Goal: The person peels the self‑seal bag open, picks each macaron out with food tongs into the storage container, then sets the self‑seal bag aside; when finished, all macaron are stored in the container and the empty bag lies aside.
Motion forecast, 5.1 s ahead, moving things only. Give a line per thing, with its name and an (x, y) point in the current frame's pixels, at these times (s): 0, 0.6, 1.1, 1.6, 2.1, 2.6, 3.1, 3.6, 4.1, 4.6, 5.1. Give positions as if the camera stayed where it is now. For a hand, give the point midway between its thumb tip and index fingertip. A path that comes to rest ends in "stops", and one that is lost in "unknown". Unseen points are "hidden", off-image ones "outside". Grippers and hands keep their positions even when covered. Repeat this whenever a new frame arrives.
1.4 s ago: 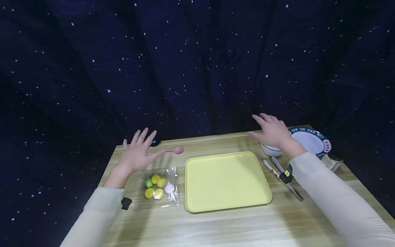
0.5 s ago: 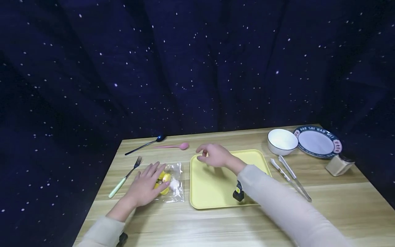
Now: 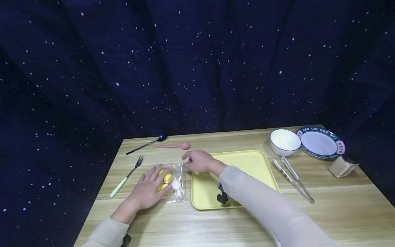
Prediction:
right hand: (180, 161) (176, 164) (176, 164) (176, 165) (175, 164) (176, 163) (174, 166) (178, 164) (178, 172) (185, 171) (177, 178)

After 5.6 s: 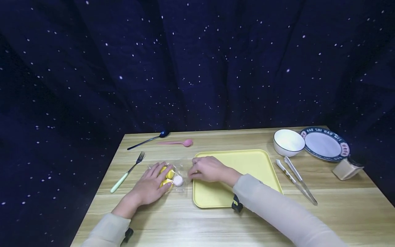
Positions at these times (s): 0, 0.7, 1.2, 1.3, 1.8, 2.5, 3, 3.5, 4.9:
right hand: (187, 177) (181, 180) (184, 183) (187, 183) (189, 183) (197, 177) (210, 170) (183, 172) (184, 169)

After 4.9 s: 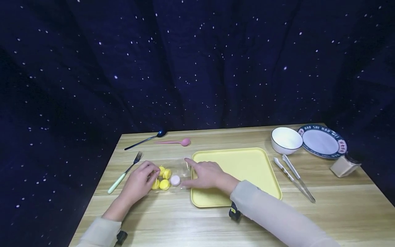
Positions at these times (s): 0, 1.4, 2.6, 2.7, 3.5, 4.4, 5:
white-tipped metal food tongs: (294, 178) (293, 173) (211, 165) (206, 166) (191, 172) (211, 163) (261, 157)
pale pink macaron: (175, 180) (175, 180) (175, 180) (175, 180) (174, 180) (195, 167) (243, 156)
right hand: (181, 169) (290, 179) (212, 163) (207, 164) (195, 170) (214, 161) (261, 156)

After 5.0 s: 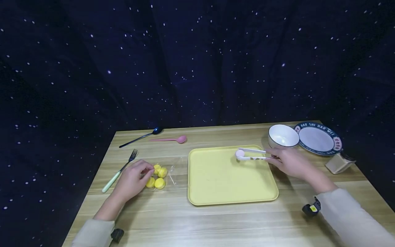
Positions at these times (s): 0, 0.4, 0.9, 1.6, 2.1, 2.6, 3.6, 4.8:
white-tipped metal food tongs: (258, 155) (262, 158) (266, 158) (235, 157) (194, 164) (183, 165) (182, 165) (223, 158)
pale pink macaron: (240, 154) (245, 157) (249, 158) stops
yellow macaron: (163, 172) (163, 172) (163, 172) (163, 172) (163, 172) (163, 172) (162, 173) (203, 162)
right hand: (258, 154) (263, 157) (266, 157) (237, 156) (197, 162) (185, 162) (184, 162) (227, 156)

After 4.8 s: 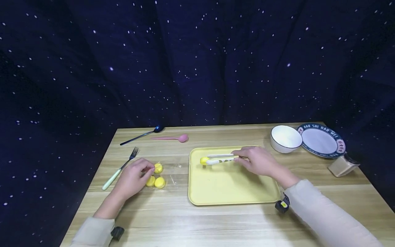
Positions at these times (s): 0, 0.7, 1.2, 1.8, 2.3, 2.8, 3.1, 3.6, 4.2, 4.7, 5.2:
white-tipped metal food tongs: (225, 158) (256, 154) (256, 161) (240, 160) (202, 168) (185, 172) (180, 173) (177, 174) (174, 175) (180, 171) (179, 172)
yellow macaron: (204, 161) (236, 154) (234, 160) (231, 162) stops
right hand: (229, 156) (259, 155) (258, 161) (242, 160) (205, 166) (188, 168) (184, 169) (181, 169) (177, 171) (184, 167) (183, 168)

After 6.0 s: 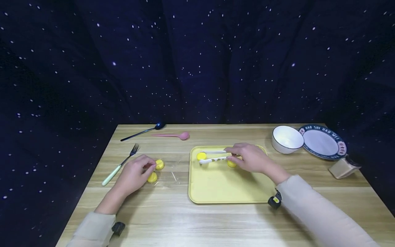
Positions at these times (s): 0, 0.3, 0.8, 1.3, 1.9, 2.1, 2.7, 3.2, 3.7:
white-tipped metal food tongs: (218, 156) (232, 155) (233, 158) (238, 157) (230, 155) (214, 160) (188, 165) (177, 164) (176, 163)
yellow macaron: (202, 156) (216, 156) (217, 160) (222, 160) stops
right hand: (221, 154) (234, 154) (235, 156) (239, 155) (232, 153) (218, 158) (191, 163) (180, 162) (180, 161)

